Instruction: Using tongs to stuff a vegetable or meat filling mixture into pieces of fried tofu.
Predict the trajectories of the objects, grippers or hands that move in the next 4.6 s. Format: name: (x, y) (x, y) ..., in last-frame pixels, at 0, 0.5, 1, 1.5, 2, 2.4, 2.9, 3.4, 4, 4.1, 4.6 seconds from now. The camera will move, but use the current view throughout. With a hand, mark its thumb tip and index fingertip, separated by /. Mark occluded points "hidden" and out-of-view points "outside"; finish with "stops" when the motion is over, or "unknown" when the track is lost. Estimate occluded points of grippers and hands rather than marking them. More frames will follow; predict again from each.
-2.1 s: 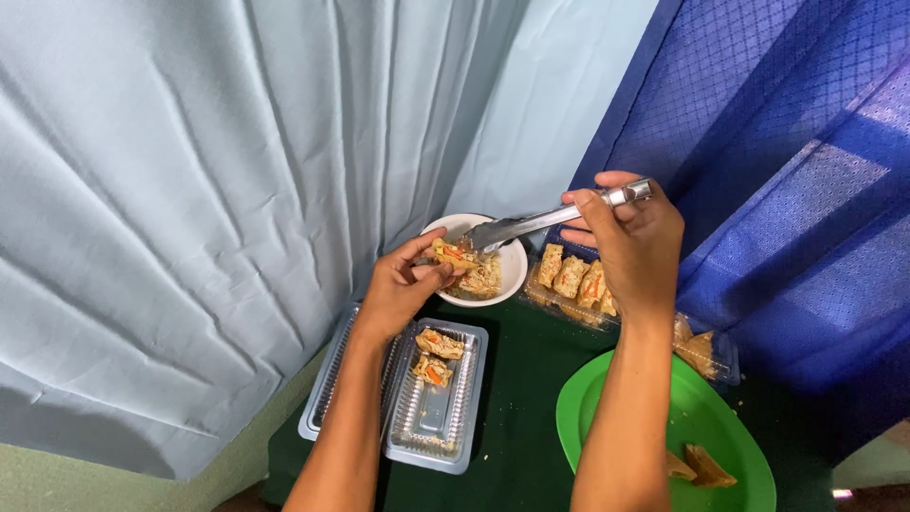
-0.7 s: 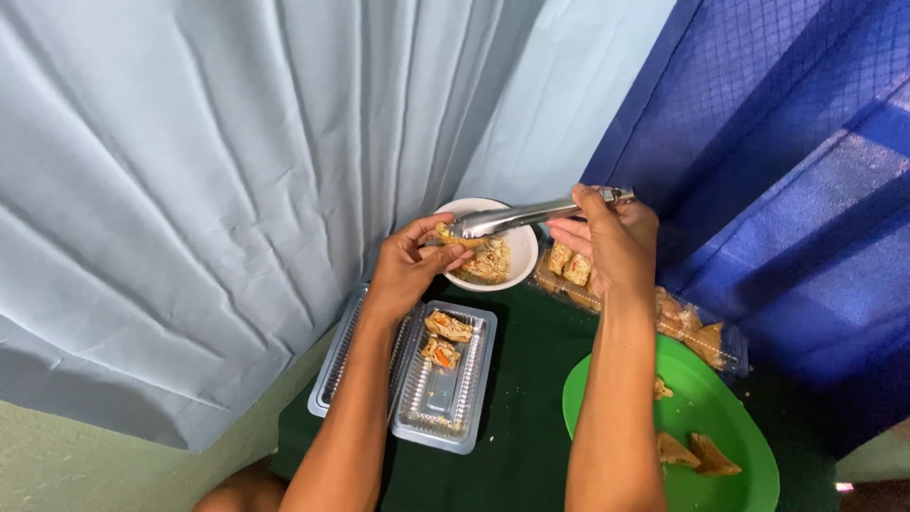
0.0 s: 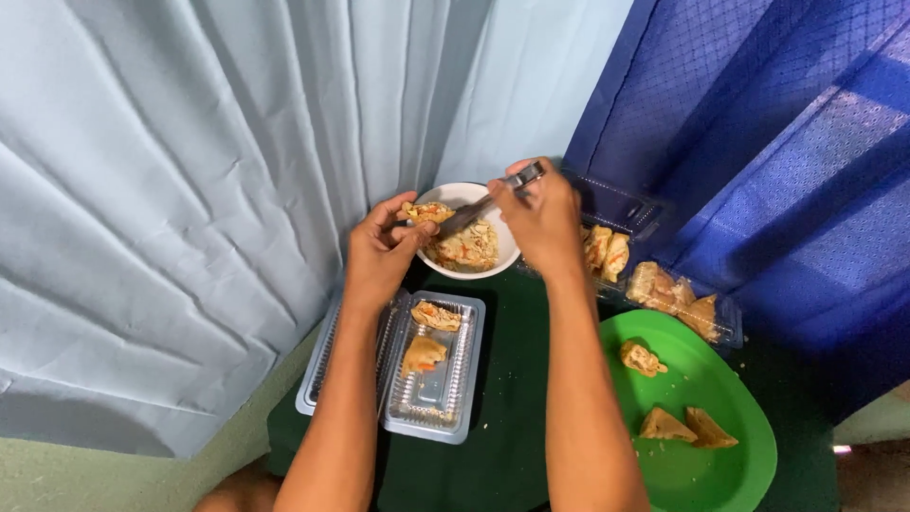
metal tongs: (486, 202) (523, 191) (526, 201) (562, 175) (542, 172) (548, 173) (514, 209) (547, 176) (536, 174) (524, 188) (505, 230)
stuffed fried tofu piece: (425, 213) (429, 214) (431, 214) (435, 216) (437, 215) (433, 215) (427, 212) (440, 218) (435, 216) (434, 211) (444, 220)
right hand: (495, 184)/(510, 175) (536, 167)/(553, 166) (543, 173)/(556, 175) (589, 149)/(607, 150) (575, 146)/(592, 137) (591, 140)/(609, 142) (530, 179)/(543, 177) (587, 148)/(604, 142) (568, 149)/(595, 147) (548, 165)/(573, 159) (541, 199)/(563, 193)

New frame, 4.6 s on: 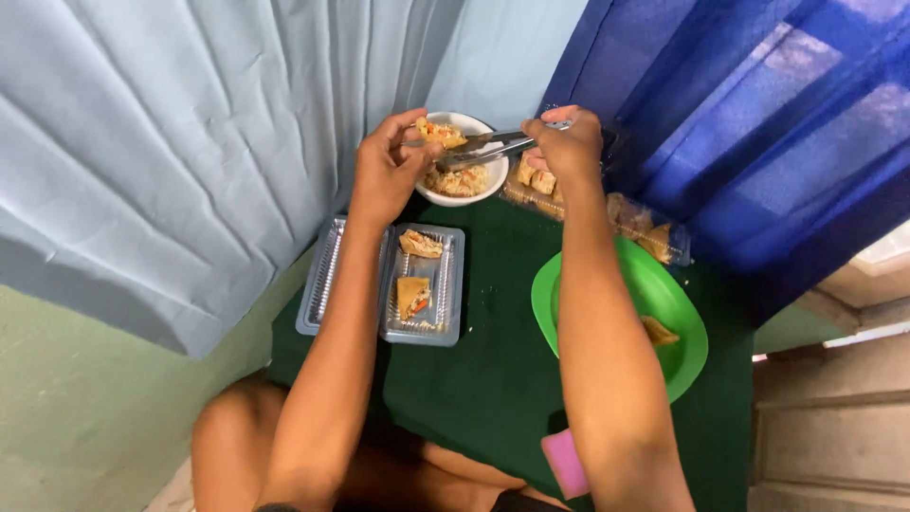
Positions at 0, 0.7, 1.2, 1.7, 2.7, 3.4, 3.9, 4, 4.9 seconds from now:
stuffed fried tofu piece: (439, 134) (427, 187) (393, 185) (373, 202) (379, 213) (371, 217) (370, 225) (368, 225) (399, 259)
stuffed fried tofu piece: (412, 296) (412, 296) (412, 280) (410, 271) (423, 249) stops
left hand: (438, 147)/(423, 114) (427, 203)/(414, 169) (394, 202)/(374, 163) (372, 221)/(353, 181) (376, 231)/(361, 193) (368, 239)/(354, 199) (365, 244)/(352, 205) (364, 245)/(352, 206) (392, 282)/(383, 248)
right hand: (529, 122)/(548, 118) (555, 125)/(557, 127) (435, 303)/(410, 276) (415, 290)/(403, 274) (430, 240)/(433, 235) (413, 298)/(425, 300) (417, 245)/(424, 250) (419, 245)/(426, 248) (453, 278)/(441, 268)

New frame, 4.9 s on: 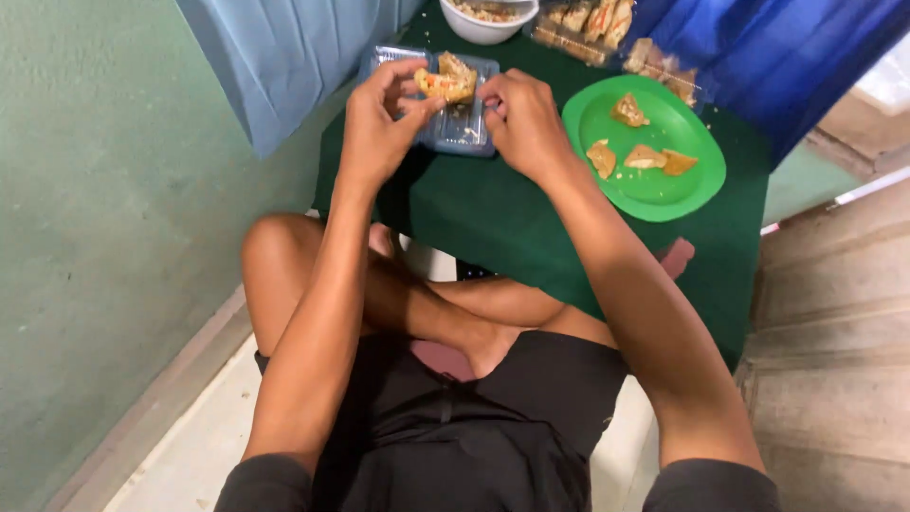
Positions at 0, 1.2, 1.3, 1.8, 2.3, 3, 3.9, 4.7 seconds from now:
metal tongs: (498, 4) (498, 4) (498, 4) (498, 4) (498, 4) (537, 4) outside outside
stuffed fried tofu piece: (445, 87) (462, 98) (471, 92) (467, 54) (450, 27) outside outside outside
left hand: (437, 113)/(430, 73) (461, 115)/(442, 80) (470, 109)/(449, 72) (470, 75)/(451, 37) (457, 44)/(434, 7) outside outside outside
right hand: (494, 118)/(484, 106) (521, 127)/(522, 115) (526, 117)/(528, 104) (548, 30)/(545, 21) outside (566, 38)/(569, 17) outside outside

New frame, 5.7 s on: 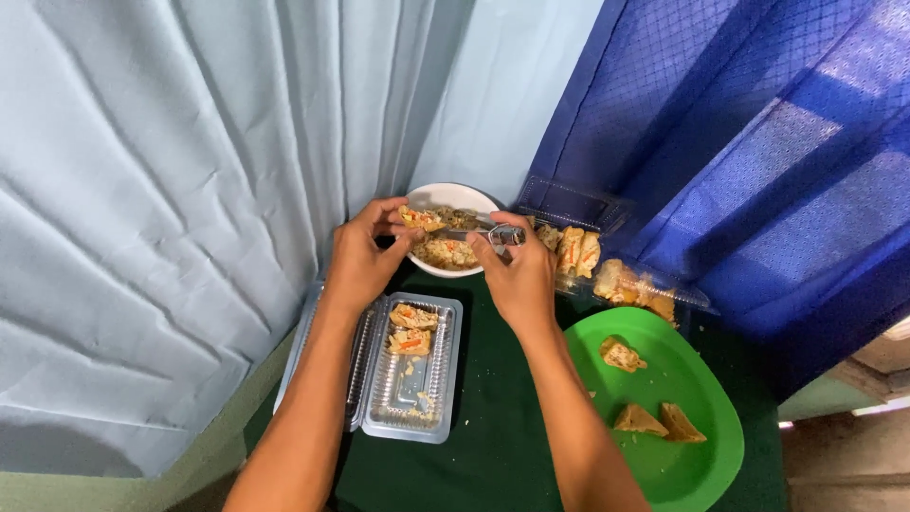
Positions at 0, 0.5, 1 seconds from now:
metal tongs: (478, 229) (476, 238) (518, 222)
right hand: (472, 235)/(492, 220) (473, 232)/(482, 257) (520, 219)/(537, 213)

